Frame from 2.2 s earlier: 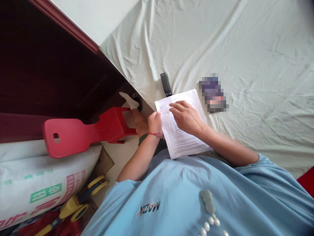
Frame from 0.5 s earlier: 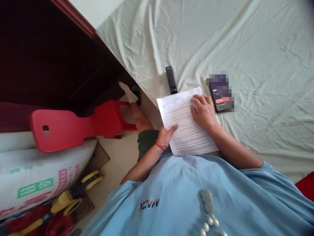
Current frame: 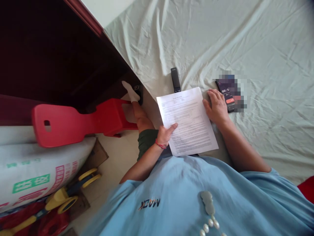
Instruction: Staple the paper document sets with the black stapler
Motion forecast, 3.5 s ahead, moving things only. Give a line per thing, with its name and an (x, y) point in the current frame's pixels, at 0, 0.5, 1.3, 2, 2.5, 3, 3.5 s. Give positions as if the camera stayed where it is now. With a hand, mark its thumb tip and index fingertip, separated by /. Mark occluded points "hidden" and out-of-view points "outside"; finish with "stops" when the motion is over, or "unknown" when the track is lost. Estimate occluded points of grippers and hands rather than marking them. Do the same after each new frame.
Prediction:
stack of printed paper documents: (187, 121) (188, 121) (196, 120) (197, 121) (198, 120) (199, 120) (201, 120)
black smartphone: (229, 94) (237, 91) stops
left hand: (179, 124)/(178, 121) (180, 122)/(179, 120) (179, 125)/(175, 133) (181, 123)/(173, 132) (183, 122)/(175, 130) (183, 121)/(176, 130) (185, 122)/(177, 131)
right hand: (202, 101)/(202, 92) (204, 103)/(204, 100) (212, 106)/(216, 111) (214, 104)/(214, 108) (221, 100)/(218, 97) (220, 100)/(219, 98) (218, 103)/(217, 107)

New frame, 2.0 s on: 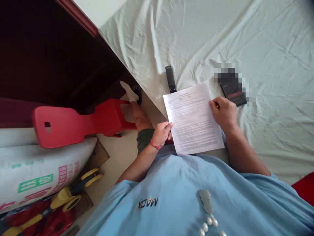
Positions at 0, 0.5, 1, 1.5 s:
right hand: (211, 102)/(211, 106) (217, 97)/(215, 95) (216, 97)/(216, 95) (215, 100)/(213, 105)

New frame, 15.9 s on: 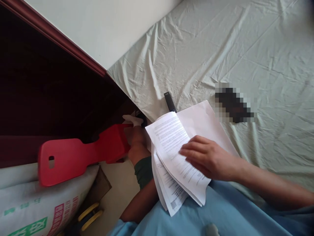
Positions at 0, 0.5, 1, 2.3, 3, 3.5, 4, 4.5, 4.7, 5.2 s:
stack of printed paper documents: (189, 151) (189, 145) (203, 140) (207, 146) (204, 144) (202, 137) (200, 137) (205, 145) stops
right hand: (186, 162)/(177, 157) (152, 197)/(165, 183) unknown

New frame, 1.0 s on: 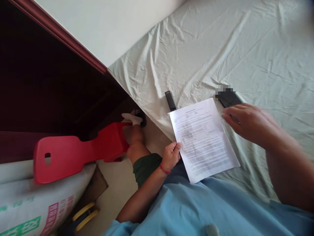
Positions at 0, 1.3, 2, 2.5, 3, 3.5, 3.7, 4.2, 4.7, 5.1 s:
stack of printed paper documents: (203, 140) (206, 145) (204, 144) (201, 137) (200, 136) (204, 145) (204, 145) (204, 145) (190, 132) (194, 130)
left hand: (182, 142)/(179, 152) (185, 123)/(189, 127) (176, 119)/(175, 124) (175, 116)/(169, 117) (174, 118)/(172, 118) (176, 122)/(177, 124) (178, 122)/(177, 127) (193, 141)/(193, 139) (175, 139)/(177, 133) (179, 140)/(179, 141)

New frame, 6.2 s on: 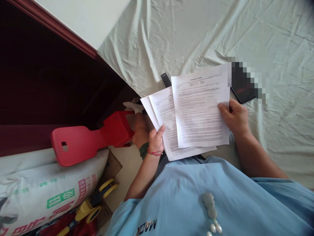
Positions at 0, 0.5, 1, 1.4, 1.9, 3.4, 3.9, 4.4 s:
stack of printed paper documents: (191, 114) (190, 115) (190, 118) (191, 117) (192, 117) (191, 119) stops
left hand: (166, 125)/(165, 122) (163, 124)/(162, 121) (169, 124)/(170, 122) (164, 124)/(169, 122) (169, 126)/(162, 123) (171, 129)/(168, 126) (174, 129)/(171, 126) (169, 130)/(171, 129)
right hand: (218, 104)/(228, 113) (218, 104)/(227, 111) (209, 112)/(213, 114) (213, 111)/(214, 112) (212, 110)/(217, 113) (209, 113)/(214, 115) (208, 114)/(210, 111) (208, 113)/(212, 112)

